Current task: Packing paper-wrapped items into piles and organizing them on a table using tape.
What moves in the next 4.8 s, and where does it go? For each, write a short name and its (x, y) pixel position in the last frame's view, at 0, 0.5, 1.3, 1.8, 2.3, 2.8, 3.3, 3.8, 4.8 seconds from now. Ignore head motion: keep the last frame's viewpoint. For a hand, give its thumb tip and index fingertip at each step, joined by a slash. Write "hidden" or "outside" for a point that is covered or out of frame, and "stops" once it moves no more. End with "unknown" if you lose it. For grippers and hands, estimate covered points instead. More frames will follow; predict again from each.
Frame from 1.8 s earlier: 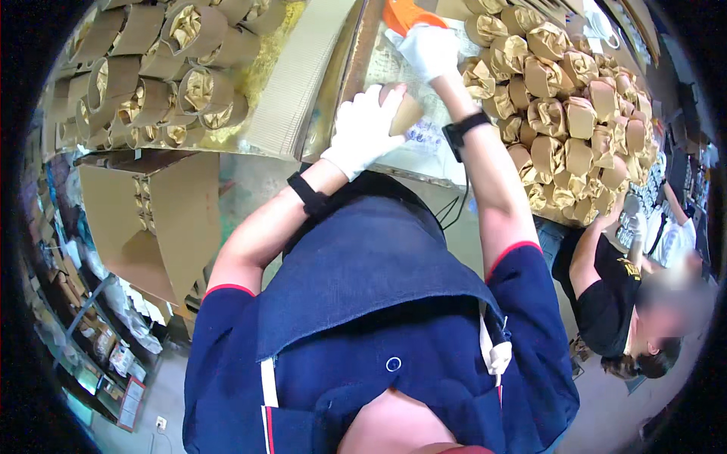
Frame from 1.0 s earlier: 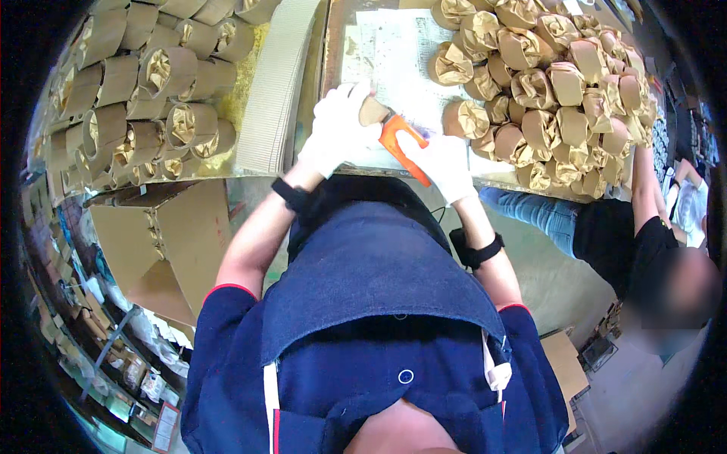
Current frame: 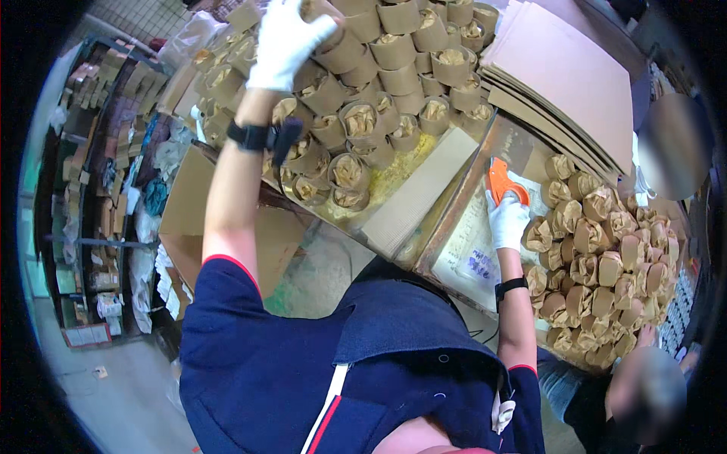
orange tape dispenser: (504, 185) (502, 182) (507, 187) (507, 187) (507, 187) (507, 187) (507, 187) (501, 189) (497, 256)
brown paper-wrapped item: hidden hidden (623, 238) (570, 250) (466, 238) (465, 238) (472, 247) (479, 251) (448, 258)
corrugated cardboard strip: (420, 190) (420, 190) (417, 179) (462, 236) (476, 218) (464, 222) (471, 247) (480, 252) (441, 259)
left hand: (336, 21)/outside (403, 214)/(427, 186) (381, 203)/(395, 171) (433, 276)/(443, 266) (457, 243)/(468, 225) (469, 228)/(469, 210) (470, 266)/(482, 223) (476, 270)/(485, 232) (434, 279)/(443, 253)
right hand: (490, 192)/(509, 203) (502, 198)/(506, 206) (625, 218)/(636, 227) (577, 251)/(587, 232) (475, 229)/(489, 223) (476, 223)/(476, 221) (473, 251)/(484, 255) (491, 200)/(500, 207) (498, 256)/(495, 274)

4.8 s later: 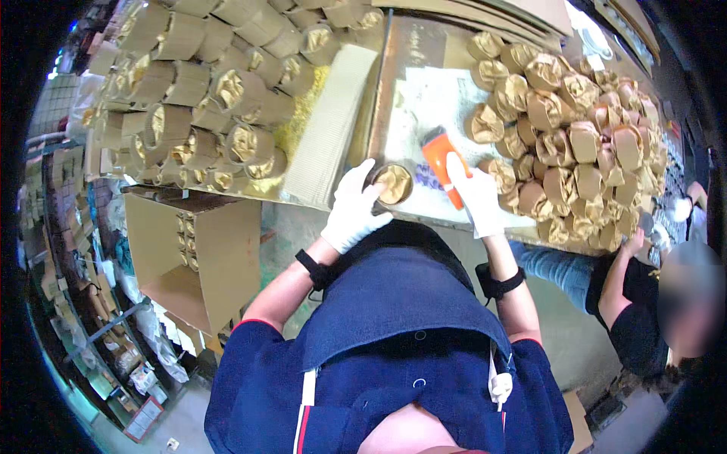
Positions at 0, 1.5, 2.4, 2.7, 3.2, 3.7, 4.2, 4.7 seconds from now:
orange tape dispenser: (445, 162) (443, 85) (428, 74) stops
brown paper-wrapped item: hidden hidden (623, 138) (632, 150) (447, 154) (417, 151) (417, 155) (421, 155)
corrugated cardboard strip: (329, 125) (329, 125) (326, 117) (389, 122) (411, 154) (419, 129) (417, 155) (422, 156)
left hand: (387, 212)/(385, 181) (109, 35)/(104, 21) (306, 168)/(295, 139) (391, 187)/(379, 153) (371, 216)/(395, 208) (410, 135)/(402, 117) (411, 146)/(410, 116) (421, 175)/(418, 136)
right hand: (448, 163)/(453, 182) (429, 98)/(455, 106) (621, 110)/(639, 124) (634, 132)/(645, 131) (460, 152)/(452, 135) (442, 116)/(424, 117) (422, 131)/(433, 123) (423, 131)/(451, 140)

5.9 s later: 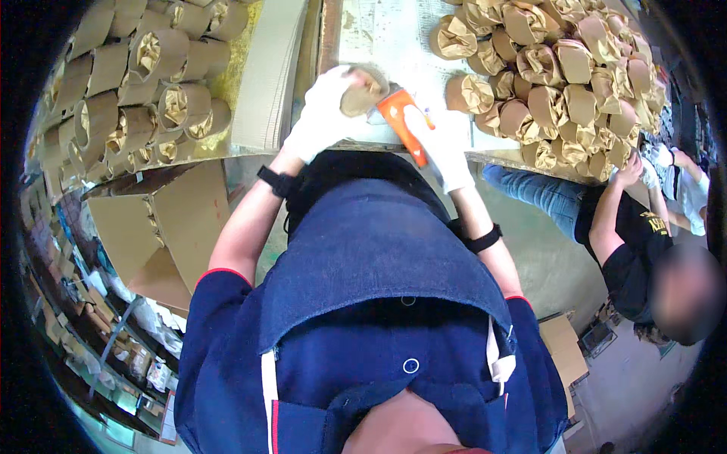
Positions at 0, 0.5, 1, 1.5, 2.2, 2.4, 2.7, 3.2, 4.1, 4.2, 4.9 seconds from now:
orange tape dispenser: (404, 123) outside outside outside outside outside outside outside outside outside (408, 27)
brown paper-wrapped item: (362, 90) (187, 77) hidden hidden hidden hidden hidden hidden hidden hidden hidden
corrugated cardboard strip: (358, 95) (186, 82) hidden hidden hidden hidden hidden hidden hidden hidden hidden
brown paper-wrapped item: hidden hidden hidden hidden (594, 37) (590, 35) (568, 39) (366, 85) (378, 88) (376, 88) (384, 84)
corrugated cardboard strip: (268, 68) (268, 68) (268, 68) (268, 68) (273, 51) (271, 42) (362, 80) (366, 52) (378, 88) (376, 88) (384, 84)
right hand: (401, 117)/(420, 126) (372, 1)/outside (371, 7)/(397, 6) (362, 4)/(385, 6) (600, 55)/(587, 9) (596, 50)/(585, 11) (558, 46)/(570, 21) (363, 68)/(391, 46) (382, 81)/(395, 84) (383, 80)/(397, 85) (409, 32)/(404, 51)

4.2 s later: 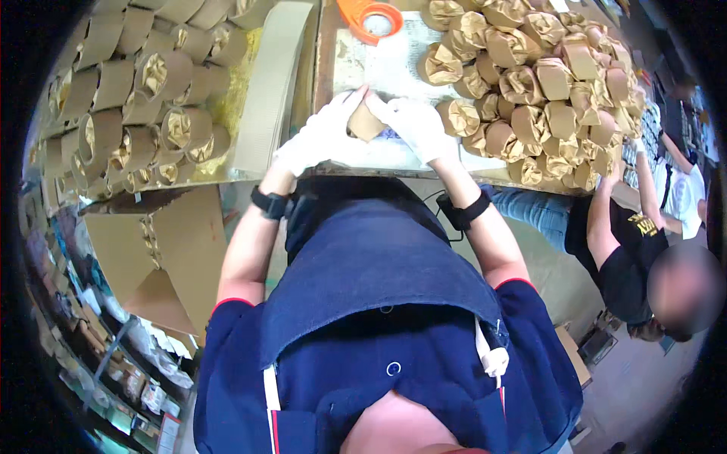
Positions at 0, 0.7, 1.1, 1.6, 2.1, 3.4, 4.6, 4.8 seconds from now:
orange tape dispenser: (369, 17) (393, 60) (377, 123) (393, 136) (370, 16) (367, 3) stops
brown paper-wrapped item: (365, 118) (372, 113) (355, 121) (333, 130) (262, 148) hidden hidden hidden
corrugated cardboard strip: (365, 118) (372, 114) (353, 123) (330, 136) (271, 146) hidden hidden hidden
corrugated cardboard strip: (268, 86) (268, 86) (268, 86) (268, 86) (268, 86) (267, 95) (358, 101) (357, 84)
left hand: (370, 137)/(365, 90) (376, 139)/(362, 87) (354, 132)/(352, 82) (337, 159)/(328, 133) (276, 159)/(243, 116) (268, 148)/(262, 117) (340, 181)/(352, 169) (352, 134)/(347, 112)
right hand: (371, 110)/(384, 114) (393, 64)/(389, 82) (390, 131)/(398, 152) (396, 123)/(409, 143) (354, 30)/(382, 30) (430, 17)/(436, 21) (370, 103)/(364, 108) (353, 105)/(376, 96)

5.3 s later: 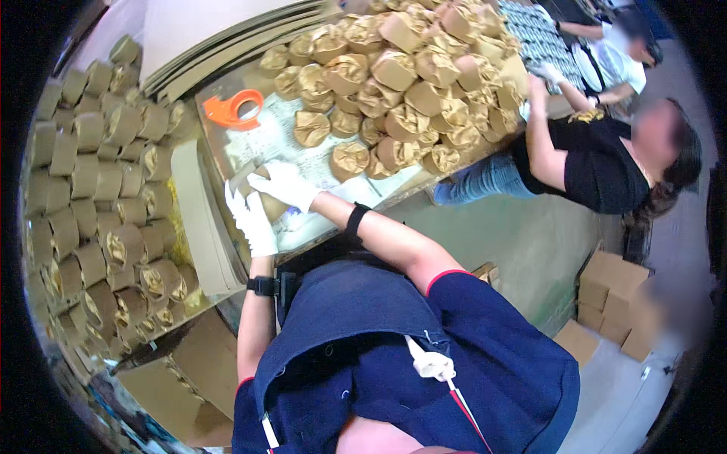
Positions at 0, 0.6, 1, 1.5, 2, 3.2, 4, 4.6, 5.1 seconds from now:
orange tape dispenser: (233, 110) (233, 110) (233, 110) (236, 121) (310, 205) (235, 121) (245, 117) (229, 118) (229, 118)
brown paper-wrapped item: (269, 197) (261, 203) (286, 207) (285, 201) (276, 202) hidden (50, 319) hidden hidden
corrugated cardboard strip: (259, 190) (261, 203) (286, 207) (286, 201) (276, 198) hidden (51, 321) hidden hidden
left hand: (254, 192)/(233, 180) (273, 205)/(242, 182) (294, 221)/(268, 185) (293, 211)/(265, 182) (289, 224)/(260, 183) (294, 236)/(281, 216) unknown
right hand: (249, 181)/(263, 177) (251, 185)/(270, 194) (273, 188)/(298, 180) (240, 146)/(259, 129) (312, 201)/(327, 209) (235, 140)/(258, 135) (247, 135)/(259, 119) (256, 147)/(264, 140) (506, 37)/(503, 31)

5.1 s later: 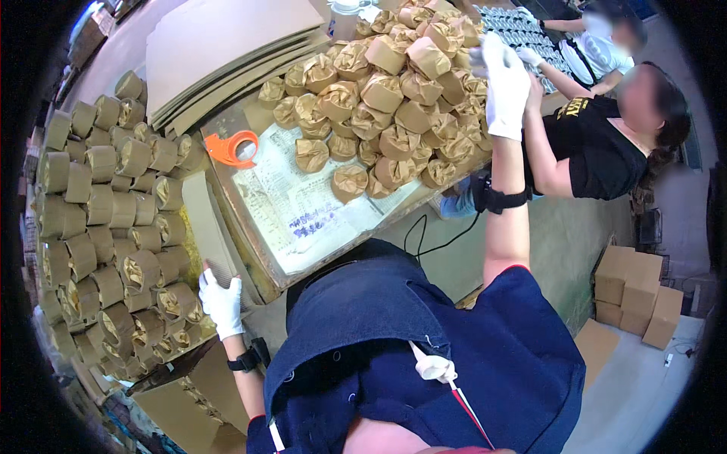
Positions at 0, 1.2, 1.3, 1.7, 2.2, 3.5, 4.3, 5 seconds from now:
orange tape dispenser: (231, 149) (231, 149) (231, 149) (231, 149) (231, 149) (231, 149) (231, 147) (301, 224)
brown paper-wrapped item: hidden (328, 205) (312, 225) (309, 225) (307, 226) (280, 223) (303, 209) (272, 222)
corrugated cardboard strip: (209, 236) (193, 247) (193, 246) (195, 246) (200, 232) (280, 220) (305, 208) (273, 221)
left hand: (236, 281)/(203, 264) (215, 291)/(195, 275) (215, 292)/(195, 277) (215, 294)/(194, 277) (221, 276)/(195, 254) (275, 213)/(262, 203) (315, 225)/(285, 201) (293, 236)/(268, 204)
right hand: (477, 42)/(474, 37) (333, 215)/(319, 183) (315, 235)/(300, 211) (301, 231)/(303, 227) (304, 235)/(308, 216) (271, 207)/(276, 191) (228, 171)/(251, 149) (317, 221)/(334, 224)

